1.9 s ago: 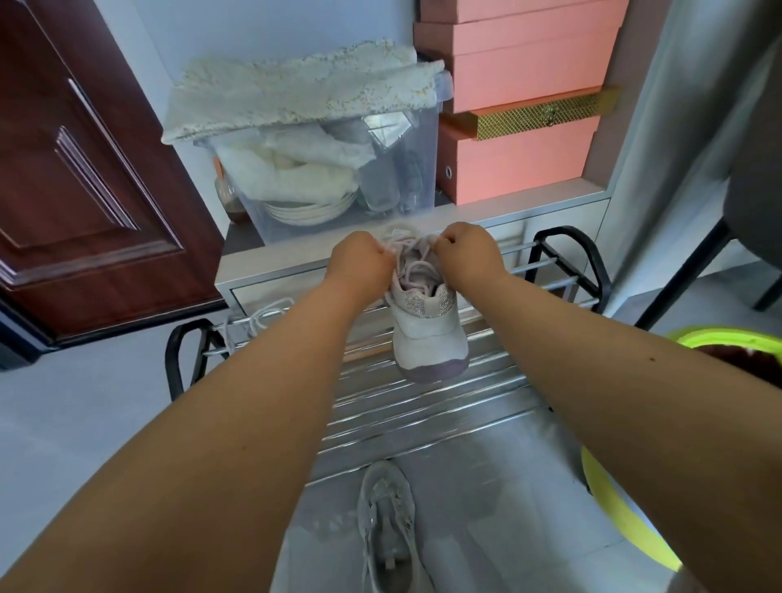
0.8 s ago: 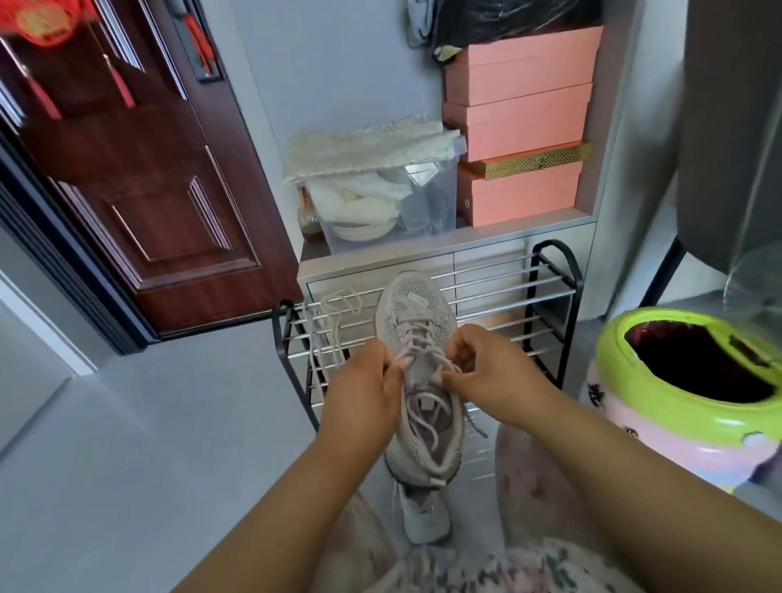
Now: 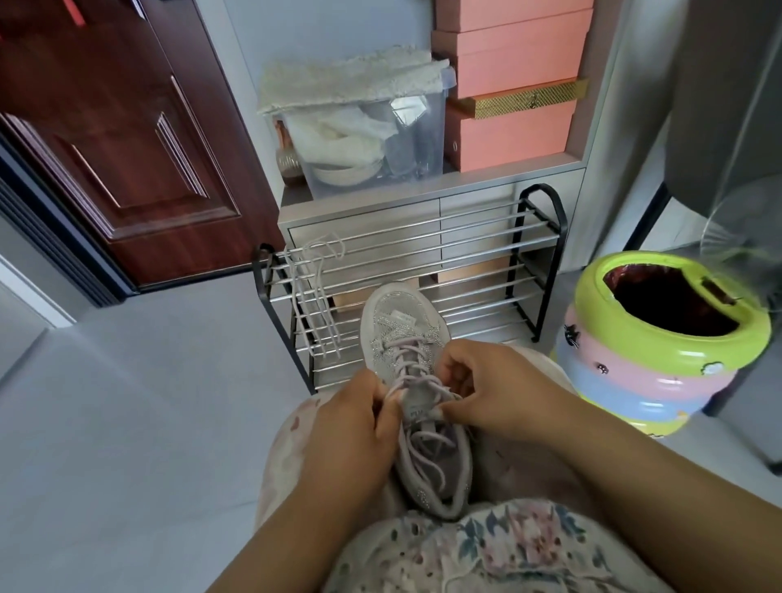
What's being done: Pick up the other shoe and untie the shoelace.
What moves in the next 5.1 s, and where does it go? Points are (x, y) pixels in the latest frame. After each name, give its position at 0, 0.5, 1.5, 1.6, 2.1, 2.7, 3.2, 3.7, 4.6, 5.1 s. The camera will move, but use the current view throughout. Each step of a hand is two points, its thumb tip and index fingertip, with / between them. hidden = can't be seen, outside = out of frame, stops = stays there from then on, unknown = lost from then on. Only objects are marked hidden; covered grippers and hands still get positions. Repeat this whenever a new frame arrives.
pale pink shoelace: (415, 379) (406, 380) (403, 366) (403, 365) (405, 370) (405, 370) (402, 366) (405, 367) (404, 369) (405, 374)
left hand: (399, 383)/(386, 406) (404, 388)/(392, 391) (362, 343)/(359, 350) (341, 335)/(334, 344) (395, 387)/(384, 405) (347, 356)/(353, 360) (364, 347)/(364, 370) (400, 371)/(387, 396) (347, 321)/(376, 379) (403, 368)/(395, 375)
right hand: (430, 412)/(441, 385) (409, 397)/(424, 383) (449, 333)/(454, 313) (467, 316)/(471, 300) (431, 382)/(440, 378) (453, 332)/(458, 322) (432, 333)/(447, 344) (414, 379)/(438, 383) (427, 347)/(439, 354) (405, 376)/(416, 372)

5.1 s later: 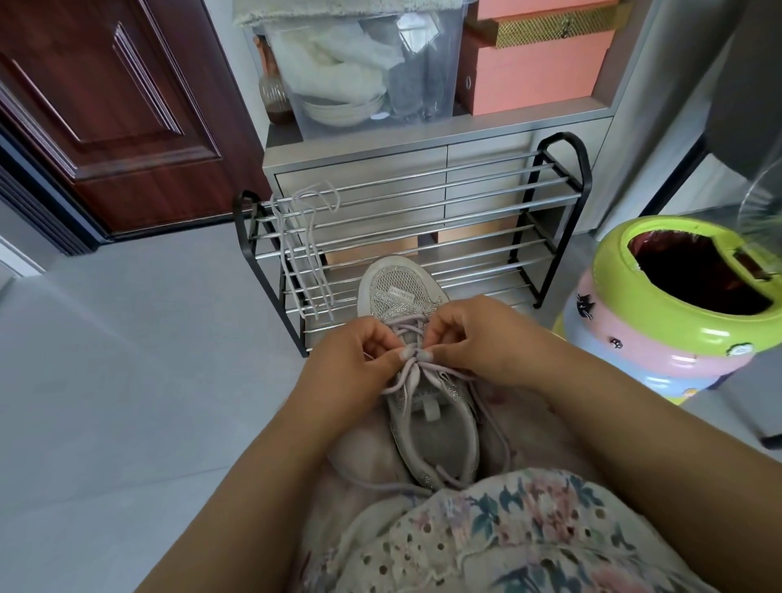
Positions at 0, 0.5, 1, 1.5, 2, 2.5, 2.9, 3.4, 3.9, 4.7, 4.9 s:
pale pink shoelace: (413, 352) (416, 348) (412, 345) (414, 343) (414, 342) (414, 342) (411, 336) (411, 338) (411, 338) (405, 338) (404, 336)
left hand: (410, 346)/(402, 353) (412, 337)/(398, 368) (374, 316)/(364, 344) (316, 294)/(308, 308) (383, 338)/(381, 364) (320, 309)/(326, 341) (354, 321)/(360, 323) (396, 346)/(392, 351) (323, 323)/(326, 335) (346, 331)/(356, 348) (351, 324)/(347, 346)
right hand: (413, 355)/(426, 351) (430, 340)/(433, 351) (436, 335)/(442, 314) (514, 251)/(534, 233) (444, 329)/(457, 331) (472, 286)/(491, 297) (449, 315)/(460, 307) (431, 352)/(442, 351) (460, 299)/(480, 316) (449, 329)/(460, 344) (451, 352)/(468, 348)

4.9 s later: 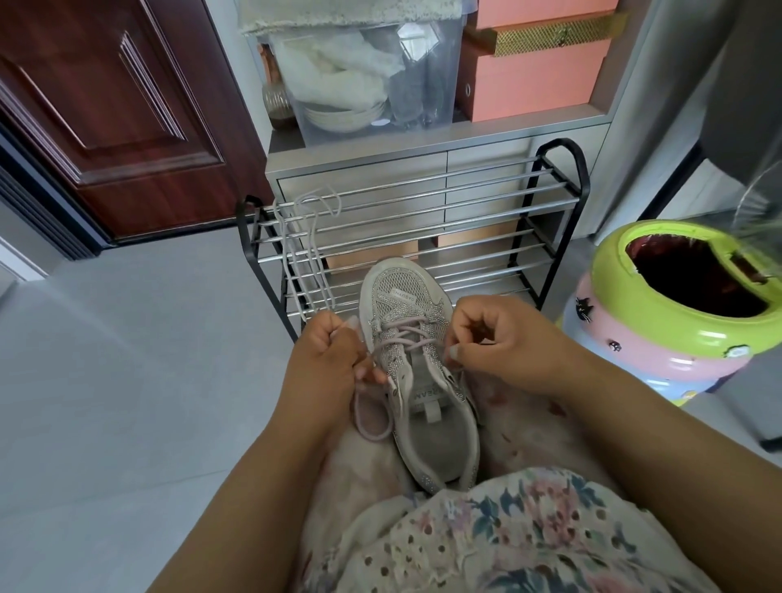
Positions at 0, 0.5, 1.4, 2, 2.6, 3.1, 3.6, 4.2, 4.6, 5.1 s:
left hand: (353, 325)/(350, 347) (361, 315)/(371, 339) (398, 339)/(398, 341) (405, 342)/(405, 344) (398, 335)/(398, 326) (393, 328)/(380, 340) (354, 304)/(341, 326) (338, 331)/(333, 350) (387, 350)/(381, 357) (372, 330)/(369, 355)
right hand: (452, 353)/(469, 348) (431, 322)/(434, 334) (410, 334)/(416, 330) (415, 345)/(434, 342) (425, 323)/(436, 315) (450, 318)/(463, 312) (468, 300)/(481, 282) (497, 288)/(509, 284) (438, 340)/(443, 326) (439, 333)/(451, 333)

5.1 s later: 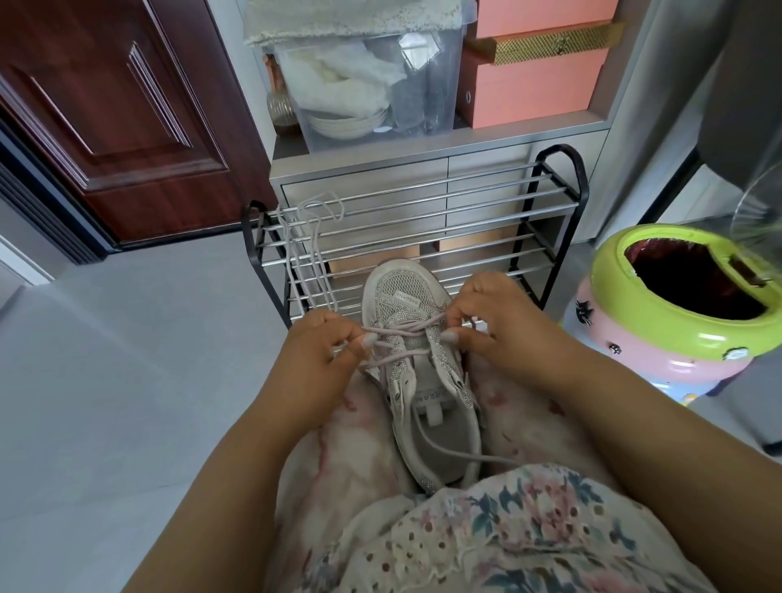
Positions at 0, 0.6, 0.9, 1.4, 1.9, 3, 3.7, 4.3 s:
left hand: (374, 331)/(371, 356) (379, 341)/(381, 344) (378, 338)/(382, 344) (364, 343)/(355, 359) (351, 337)/(351, 336) (333, 340)/(343, 342) (360, 331)/(377, 346) (360, 304)/(387, 361)
right hand: (440, 334)/(451, 334) (439, 338)/(437, 326) (437, 340)/(448, 340) (470, 303)/(481, 310) (449, 329)/(450, 314) (454, 315)/(464, 301) (454, 321)/(471, 342) (419, 312)/(430, 314)

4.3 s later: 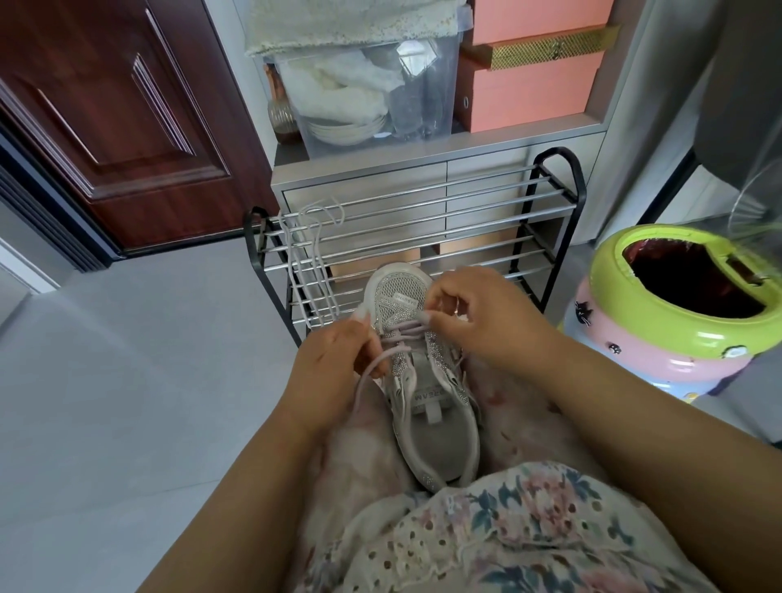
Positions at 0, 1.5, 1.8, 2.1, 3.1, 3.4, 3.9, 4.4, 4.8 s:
pale pink shoelace: (404, 333) (423, 227) (395, 212) (394, 219) (414, 230) (412, 207) (373, 147) (439, 249) (485, 246)
left hand: (359, 306)/(386, 362) (418, 230)/(435, 259) (380, 188)/(398, 208) (380, 149)/(406, 176) (414, 244)/(419, 274) (383, 204)/(391, 226) (314, 80)/(334, 92) (403, 186)/(420, 212) (502, 207)/(502, 240)
right hand: (418, 314)/(429, 315) (431, 133)/(425, 145) (417, 184)/(401, 199) (381, 251)/(385, 286) (417, 214)/(413, 236) (426, 197)/(428, 214) (423, 244)/(437, 258) (465, 252)/(483, 255) (512, 187)/(507, 210)

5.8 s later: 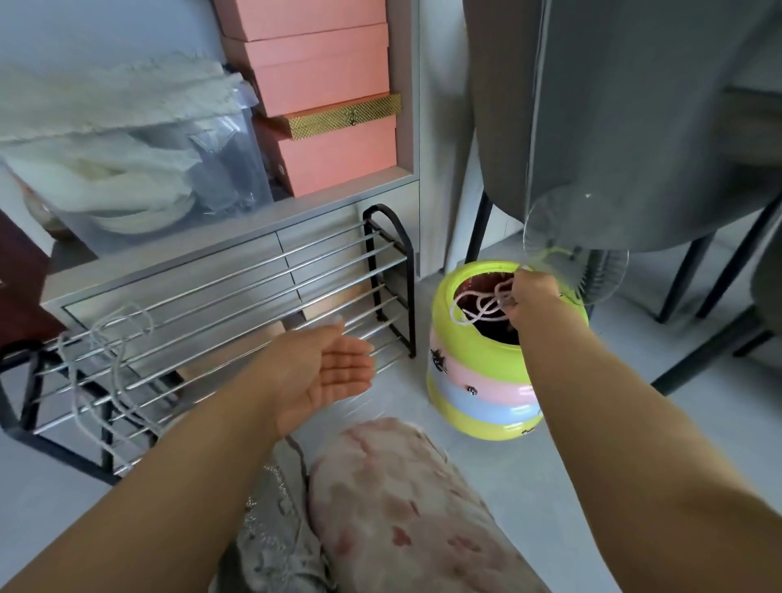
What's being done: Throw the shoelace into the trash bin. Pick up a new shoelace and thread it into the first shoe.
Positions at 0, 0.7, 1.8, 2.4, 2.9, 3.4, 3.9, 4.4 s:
white shoelace: (116, 367) (116, 367) (116, 366) (112, 316) (103, 389) (142, 401) (166, 432) (179, 453)
left hand: (344, 320)/(370, 353) (164, 366)/(193, 376) (146, 378)/(151, 376) (82, 226)/(86, 231) outside (158, 399)/(167, 406) (169, 420)/(176, 462) (186, 451)/(212, 477)
right hand: (514, 270)/(510, 270) (225, 331)/(225, 339) (226, 354)/(226, 369) (174, 312)/(181, 303) (176, 331)/(166, 369) (176, 342)/(165, 357) (205, 371)/(187, 396) (201, 428)/(206, 440)

